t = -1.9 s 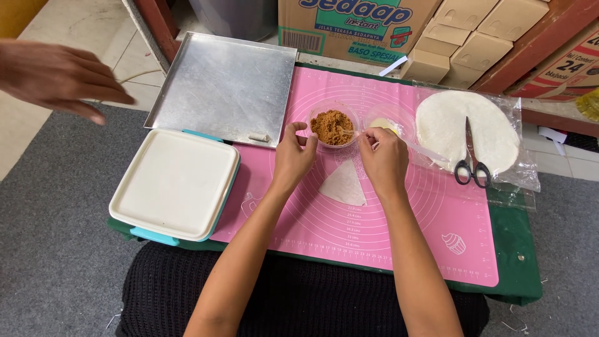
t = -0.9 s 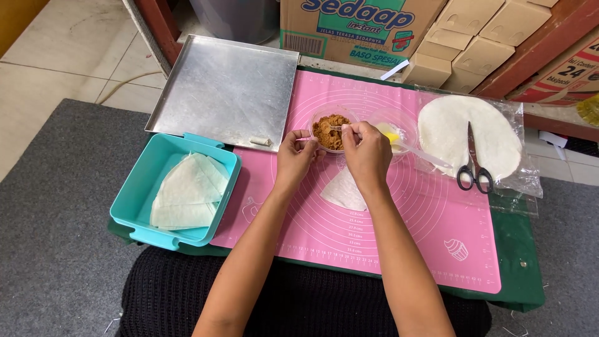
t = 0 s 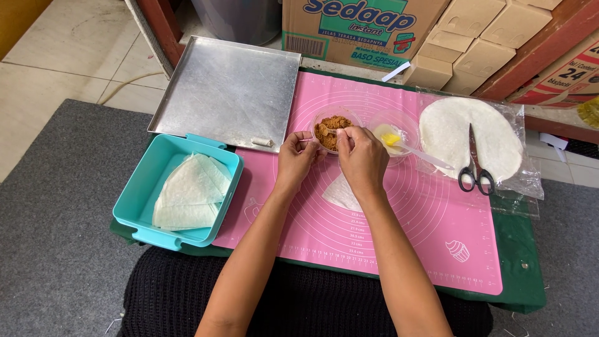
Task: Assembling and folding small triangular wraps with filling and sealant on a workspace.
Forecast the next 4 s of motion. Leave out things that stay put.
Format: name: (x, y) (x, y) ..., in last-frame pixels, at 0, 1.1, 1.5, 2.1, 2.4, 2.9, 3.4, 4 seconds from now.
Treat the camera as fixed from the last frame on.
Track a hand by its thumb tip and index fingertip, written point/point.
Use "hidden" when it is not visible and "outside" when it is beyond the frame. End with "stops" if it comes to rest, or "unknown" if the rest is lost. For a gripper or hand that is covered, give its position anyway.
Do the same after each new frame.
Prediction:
small clear plastic spoon: (336, 132) (340, 134) (356, 138) (372, 187) (371, 190) (370, 192) (368, 194) (360, 201)
left hand: (317, 141)/(313, 136) (317, 140)/(314, 136) (314, 135)/(309, 139) (328, 197)/(331, 191) (330, 202)/(331, 198) stops
right hand: (340, 132)/(343, 138) (353, 133)/(349, 142) (376, 139)/(373, 147) (388, 186)/(384, 191) (386, 190)/(382, 195) (383, 195)/(382, 200) (379, 199)/(380, 201) (372, 208)/(373, 208)

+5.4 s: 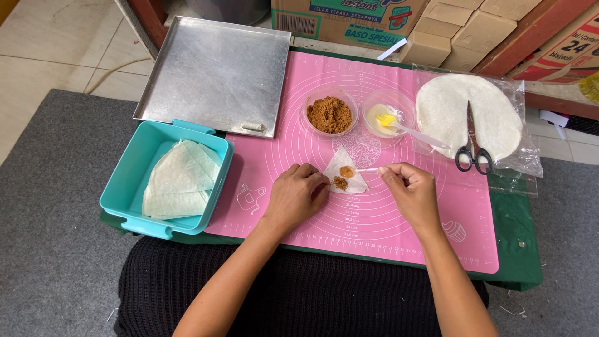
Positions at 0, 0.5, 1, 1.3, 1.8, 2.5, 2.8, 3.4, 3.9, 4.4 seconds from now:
small clear plastic spoon: (362, 170) (356, 183) (356, 177) (355, 182) (357, 176) (361, 179) (361, 178) (352, 114) (341, 127) (341, 127)
left hand: (325, 189)/(324, 183) (324, 189)/(322, 184) (323, 190)/(322, 184) (324, 189)/(320, 186) (323, 190)/(321, 186) (324, 189)/(322, 185) (324, 190)/(323, 186) (326, 189)/(323, 185) (325, 187)/(322, 184) (363, 171)/(368, 158)
right hand: (380, 168)/(376, 174) (370, 181)/(366, 186) (372, 179)/(369, 182) (367, 181)/(363, 185) (371, 179)/(367, 182) (378, 177)/(374, 180) (378, 176)/(374, 181) (361, 118)/(361, 119) (363, 137)/(367, 143) (417, 141)/(433, 127)

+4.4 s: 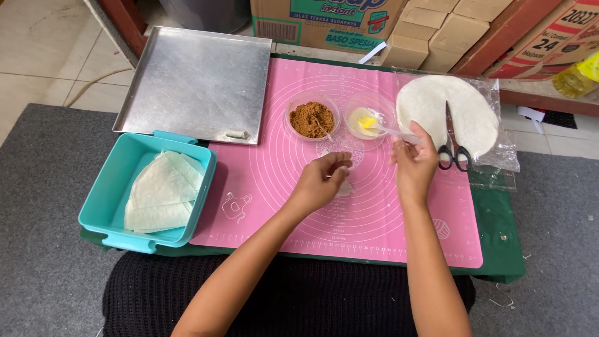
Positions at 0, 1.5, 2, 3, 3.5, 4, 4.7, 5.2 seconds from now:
yellow silicone brush with clear handle: (391, 132) (421, 136) (423, 142) (425, 132) (436, 137) (435, 129) (376, 153) (366, 150)
left hand: (345, 172)/(350, 159) (365, 131)/(365, 140) (368, 132)/(367, 140) (371, 131)/(369, 139) (372, 131)/(370, 140) (371, 135)/(371, 143) (312, 175)/(314, 166) (313, 178)/(315, 169)
right hand: (396, 140)/(410, 126) (426, 138)/(428, 134) (430, 142)/(434, 139) (439, 127)/(448, 125) (455, 128)/(462, 125) (463, 128)/(471, 126) (407, 145)/(410, 146) (390, 142)/(394, 145)

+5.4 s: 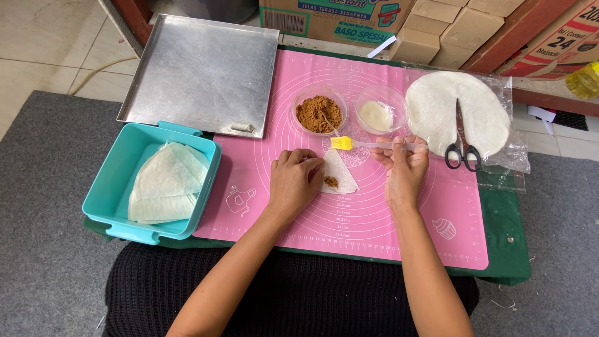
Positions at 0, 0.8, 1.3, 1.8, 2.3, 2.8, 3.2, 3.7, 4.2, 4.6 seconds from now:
right hand: (400, 139)/(405, 142) (396, 142)/(404, 144) (395, 142)/(406, 143) (393, 143)/(403, 144) (395, 141)/(404, 143) (397, 143)/(408, 143) (398, 143)/(409, 144) (402, 148)/(412, 144) (392, 150)/(399, 144) (390, 152)/(396, 151)

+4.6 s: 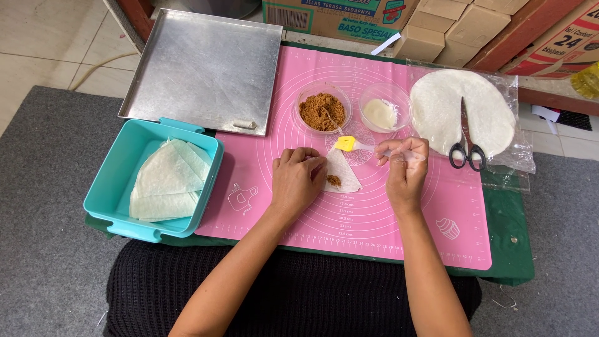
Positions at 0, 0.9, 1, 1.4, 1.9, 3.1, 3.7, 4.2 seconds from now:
right hand: (394, 151)/(400, 149) (390, 153)/(394, 156) (390, 151)/(394, 153) (393, 148)/(396, 150) (391, 152)/(394, 154) (393, 155)/(392, 159) stops

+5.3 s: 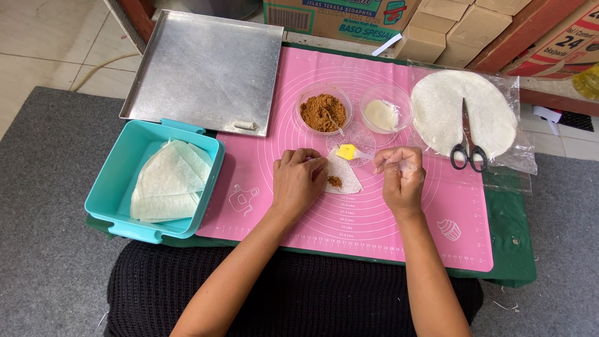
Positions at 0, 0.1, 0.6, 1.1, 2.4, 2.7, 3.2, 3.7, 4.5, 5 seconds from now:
yellow silicone brush with clear handle: (376, 158) (380, 158) (380, 156) (418, 138) (411, 131) stops
left hand: (323, 174)/(324, 164) (323, 174)/(325, 164) (323, 173)/(324, 164) (323, 174)/(325, 164) (321, 170)/(323, 162) (313, 171)/(314, 163) (317, 195)/(316, 178) (311, 187)/(313, 175) (326, 182)/(329, 179) (331, 183)/(335, 180)
right hand: (392, 158)/(392, 162) (396, 157)/(398, 161) (396, 157)/(396, 161) (441, 141)/(448, 144) (450, 159)/(470, 155) (373, 178)/(376, 177) (343, 186)/(343, 185) (343, 186)/(342, 186) (339, 197)/(335, 192) (340, 198)/(337, 194)

